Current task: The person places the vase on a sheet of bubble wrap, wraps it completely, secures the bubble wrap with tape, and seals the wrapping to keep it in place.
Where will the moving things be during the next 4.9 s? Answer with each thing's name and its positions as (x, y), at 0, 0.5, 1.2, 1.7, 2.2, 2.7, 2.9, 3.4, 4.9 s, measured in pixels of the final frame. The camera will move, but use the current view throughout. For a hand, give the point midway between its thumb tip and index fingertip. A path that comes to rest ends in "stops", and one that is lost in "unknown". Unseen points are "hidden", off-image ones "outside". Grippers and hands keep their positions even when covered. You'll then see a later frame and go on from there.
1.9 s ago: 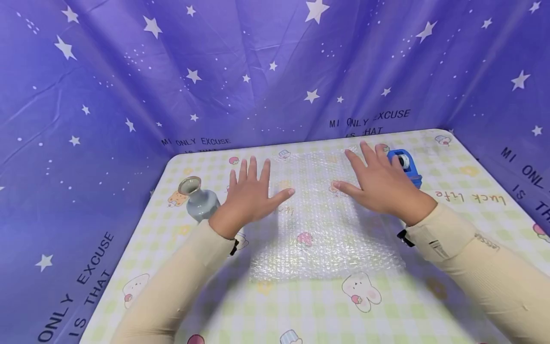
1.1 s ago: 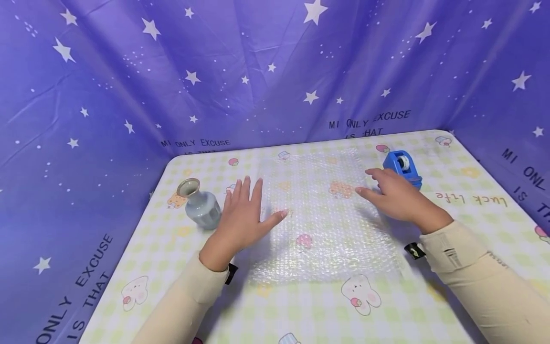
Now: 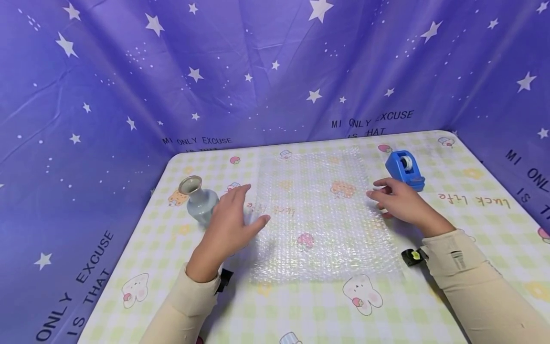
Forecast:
gray-green ceramic vase: (201, 203) (201, 203) (201, 203) (201, 203) (204, 201) (203, 202) (203, 202) (203, 201) (219, 193)
left hand: (265, 202) (248, 197) (207, 189) (199, 190) (209, 195) (212, 201) (212, 202) (211, 202) (229, 199)

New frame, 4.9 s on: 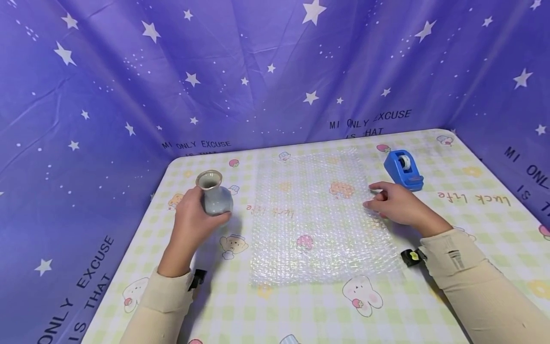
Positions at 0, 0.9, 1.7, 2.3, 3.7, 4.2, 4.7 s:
gray-green ceramic vase: (216, 197) (239, 187) (256, 185) (270, 191) (297, 208) (306, 213) (315, 219)
left hand: (227, 202) (249, 193) (261, 187) (275, 197) (299, 212) (310, 218) (316, 223)

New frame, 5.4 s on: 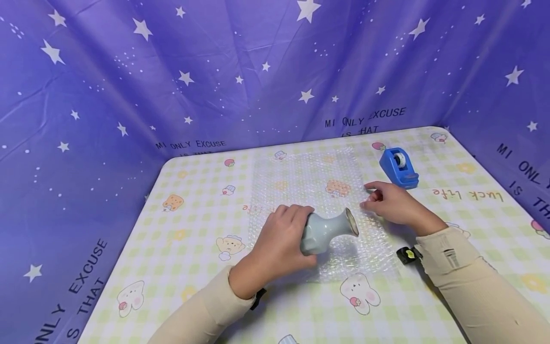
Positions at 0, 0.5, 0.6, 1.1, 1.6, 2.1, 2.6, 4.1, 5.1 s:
gray-green ceramic vase: (322, 231) (327, 240) (327, 241) (331, 248) (332, 253) stops
left hand: (322, 235) (324, 241) (325, 243) (328, 249) (329, 252) (330, 254) (330, 257) (330, 256) (329, 251)
right hand: (370, 196) (371, 194) (371, 194) (371, 194) (371, 195) (371, 195) (371, 195) (371, 194) (352, 211)

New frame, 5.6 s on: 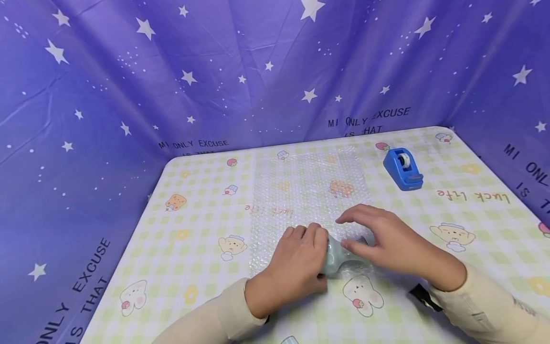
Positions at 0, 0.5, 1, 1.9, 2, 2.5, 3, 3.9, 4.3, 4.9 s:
gray-green ceramic vase: (336, 256) (336, 256) (335, 256) (333, 255) (333, 255) (332, 252) (331, 252) (330, 247) (329, 244) (328, 241)
left hand: (327, 257) (328, 257) (328, 255) (329, 255) (328, 255) (328, 254) (329, 253) (329, 249) (329, 245) (328, 243)
right hand: (347, 234) (344, 257) (341, 264) (341, 263) (340, 262) (338, 256) (338, 254) (337, 247) stops

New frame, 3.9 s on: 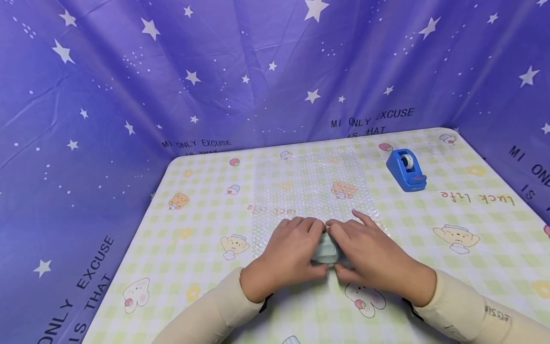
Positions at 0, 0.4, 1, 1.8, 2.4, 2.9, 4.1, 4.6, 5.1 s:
gray-green ceramic vase: (332, 247) (331, 245) (330, 241) (330, 238) stops
left hand: (331, 249) (331, 246) (330, 243) (329, 243) (326, 238) stops
right hand: (339, 248) (340, 247) (339, 244) (339, 241) (339, 239) (338, 238) stops

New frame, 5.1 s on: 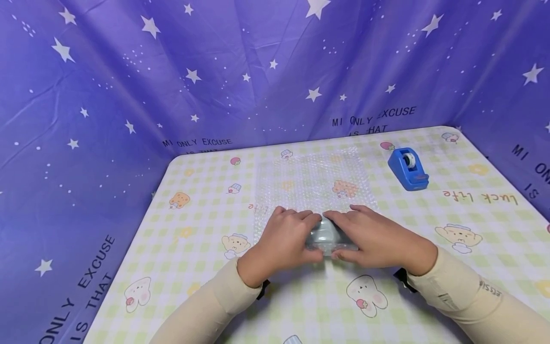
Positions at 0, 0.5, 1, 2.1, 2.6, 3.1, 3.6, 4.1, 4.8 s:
gray-green ceramic vase: (329, 234) (327, 233) (325, 232) (323, 230) (322, 229) (322, 230) (321, 228) stops
left hand: (326, 238) (326, 236) (326, 234) (324, 234) (323, 232) (322, 231) (321, 229) stops
right hand: (337, 235) (337, 231) (339, 235) (342, 246) (345, 247) (342, 244) (341, 240) (340, 236) (339, 233)

